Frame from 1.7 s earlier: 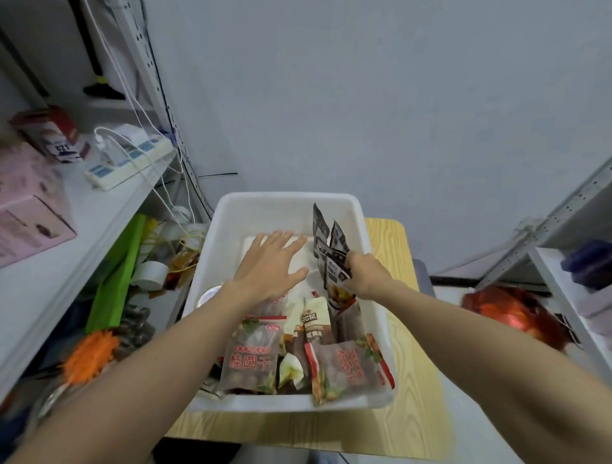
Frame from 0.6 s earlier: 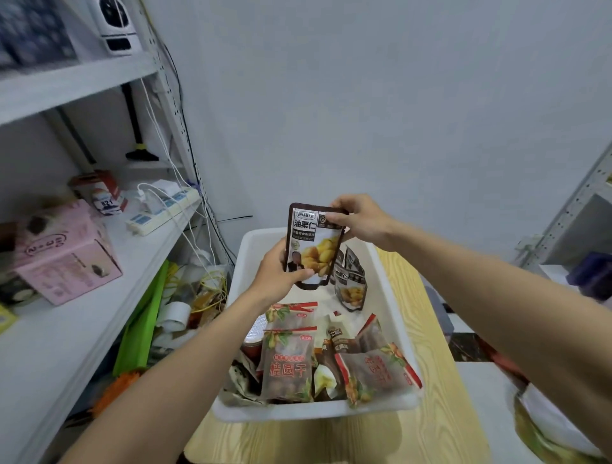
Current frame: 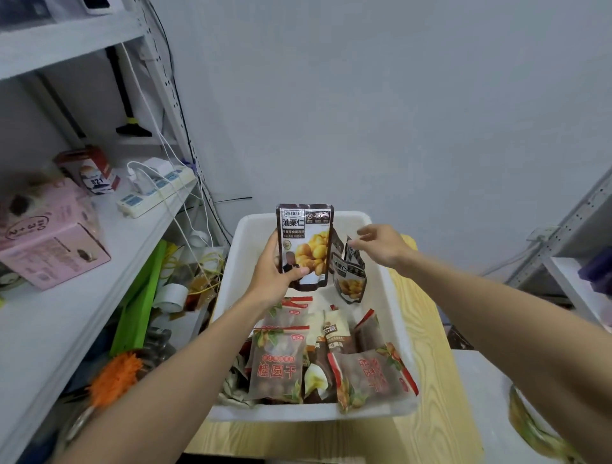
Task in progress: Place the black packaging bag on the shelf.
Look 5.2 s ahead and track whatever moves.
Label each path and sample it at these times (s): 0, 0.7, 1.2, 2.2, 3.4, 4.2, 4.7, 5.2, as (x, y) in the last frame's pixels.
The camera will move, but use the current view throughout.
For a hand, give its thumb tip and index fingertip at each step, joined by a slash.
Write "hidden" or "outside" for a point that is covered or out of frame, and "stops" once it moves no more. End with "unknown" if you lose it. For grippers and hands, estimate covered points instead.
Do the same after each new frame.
black chestnut pouch: (305, 246) (303, 250) (293, 235) outside hidden hidden hidden hidden
black chestnut pouch: (349, 279) (346, 276) (343, 244) outside hidden hidden hidden hidden
left hand: (307, 269)/(296, 228) (305, 270)/(293, 228) (295, 261)/(281, 212) unknown
right hand: (348, 239)/(357, 233) (353, 277)/(360, 272) (355, 229)/(360, 235) outside unknown

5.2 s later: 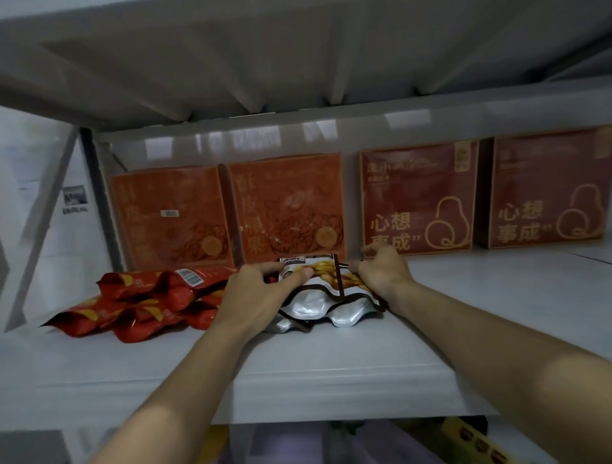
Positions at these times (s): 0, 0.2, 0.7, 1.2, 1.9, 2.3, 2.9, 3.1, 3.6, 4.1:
black chestnut pouch: (310, 285) (311, 285) (311, 287) (306, 297) (306, 297) (306, 297) hidden hidden hidden hidden
left hand: (308, 268)/(295, 263) (308, 265)/(295, 261) (302, 262)/(297, 260) (316, 295)/(299, 247) (465, 328)/(438, 255) outside unknown
right hand: (352, 264)/(359, 250) (350, 264)/(360, 249) (347, 259)/(355, 247) (341, 269)/(340, 227) (501, 338)/(497, 265) outside unknown

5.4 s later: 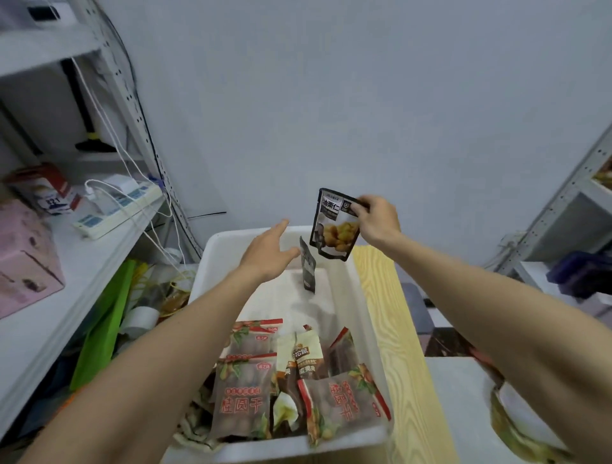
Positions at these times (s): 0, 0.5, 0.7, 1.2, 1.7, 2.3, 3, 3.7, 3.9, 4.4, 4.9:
black chestnut pouch: (337, 225) (302, 233) (290, 237) (269, 248) (268, 254) (262, 234) (123, 187) hidden hidden hidden hidden
black chestnut pouch: (308, 265) (308, 265) (308, 265) (308, 265) (306, 263) (308, 254) (283, 194) (118, 268) outside hidden hidden
left hand: (299, 246)/(287, 215) (294, 258)/(291, 224) (286, 262)/(282, 234) (267, 271)/(261, 249) (265, 279)/(259, 260) (262, 261)/(257, 241) (209, 219)/(193, 180) outside outside unknown
right hand: (354, 202)/(349, 211) (321, 199)/(316, 204) (311, 204)/(311, 199) (315, 248)/(323, 226) (305, 271)/(313, 260) (313, 242)/(314, 240) (291, 174)/(290, 157) (112, 243)/(108, 213) outside unknown

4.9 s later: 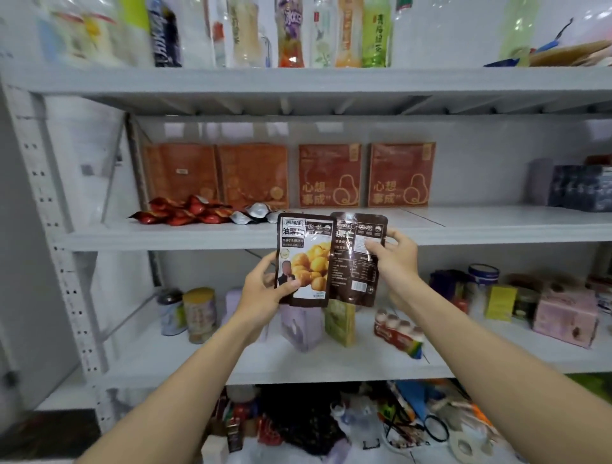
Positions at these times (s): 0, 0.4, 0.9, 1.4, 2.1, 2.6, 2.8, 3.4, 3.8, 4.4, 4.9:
black chestnut pouch: (304, 260) (270, 219) (261, 189) (246, 192) (249, 196) (249, 195) (248, 198) (247, 200) (247, 200) (244, 199) (237, 202)
black chestnut pouch: (357, 259) (319, 219) (296, 187) (281, 191) (280, 207) (278, 208) (278, 207) (277, 208) (276, 209) (273, 206) (283, 208)
left hand: (299, 286)/(292, 257) (269, 238)/(254, 213) (259, 201)/(243, 183) (239, 188)/(231, 183) (253, 195)/(241, 191) (255, 202)/(245, 194) (254, 199)/(241, 192) (253, 196)/(238, 189) (253, 198)/(238, 187) (253, 194)/(243, 187) (257, 199)/(251, 182)
right hand: (368, 242)/(372, 235) (328, 203)/(332, 196) (301, 175)/(304, 169) (286, 179)/(290, 176) (276, 195)/(284, 198) (267, 193)/(278, 182) (264, 193)/(274, 186) (264, 193)/(271, 187) (263, 197)/(270, 187) (261, 188)/(267, 183) (268, 197)/(271, 182)

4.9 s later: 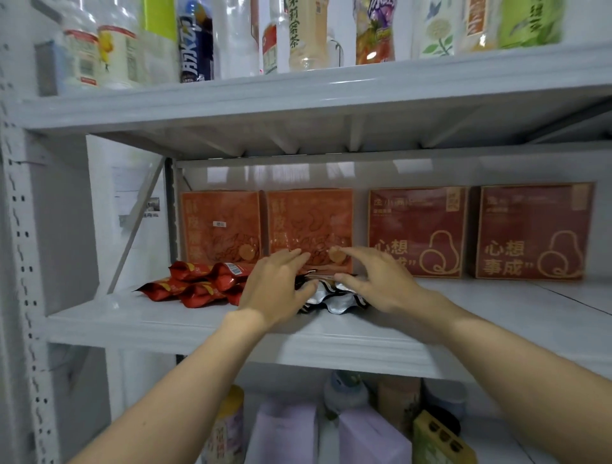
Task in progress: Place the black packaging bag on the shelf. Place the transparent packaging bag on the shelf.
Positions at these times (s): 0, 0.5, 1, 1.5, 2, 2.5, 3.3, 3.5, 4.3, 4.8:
black chestnut pouch: (283, 277) (271, 282) (271, 282) hidden hidden hidden hidden hidden hidden hidden
left hand: (316, 276)/(306, 247) (339, 297)/(329, 260) (434, 335)/(420, 288) outside unknown
right hand: (333, 273)/(338, 246) (356, 298)/(365, 261) (466, 333)/(471, 284) outside unknown

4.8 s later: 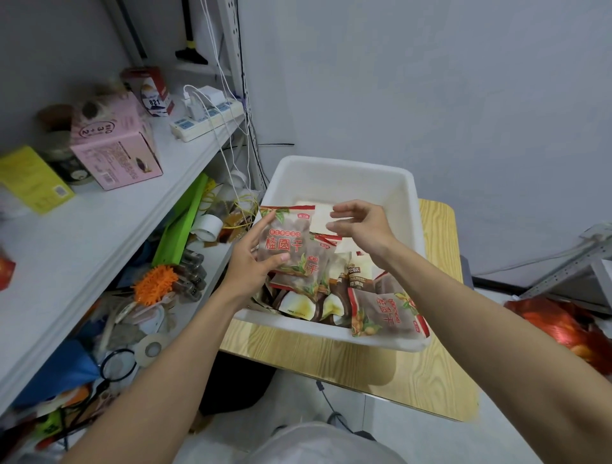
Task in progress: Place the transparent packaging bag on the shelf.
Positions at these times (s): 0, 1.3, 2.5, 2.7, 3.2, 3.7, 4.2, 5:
transparent dried longan bag: (285, 240) (273, 229) (148, 157) (88, 156) outside hidden hidden hidden
transparent dried longan bag: (312, 264) (307, 229) (209, 127) (151, 110) hidden hidden hidden hidden
left hand: (290, 257)/(276, 213) (281, 244)/(263, 199) (168, 175)/(116, 120) (120, 171)/(41, 109) unknown
right hand: (327, 228)/(334, 213) (319, 212)/(322, 206) (223, 143)/(229, 126) (172, 134)/(177, 112) outside unknown

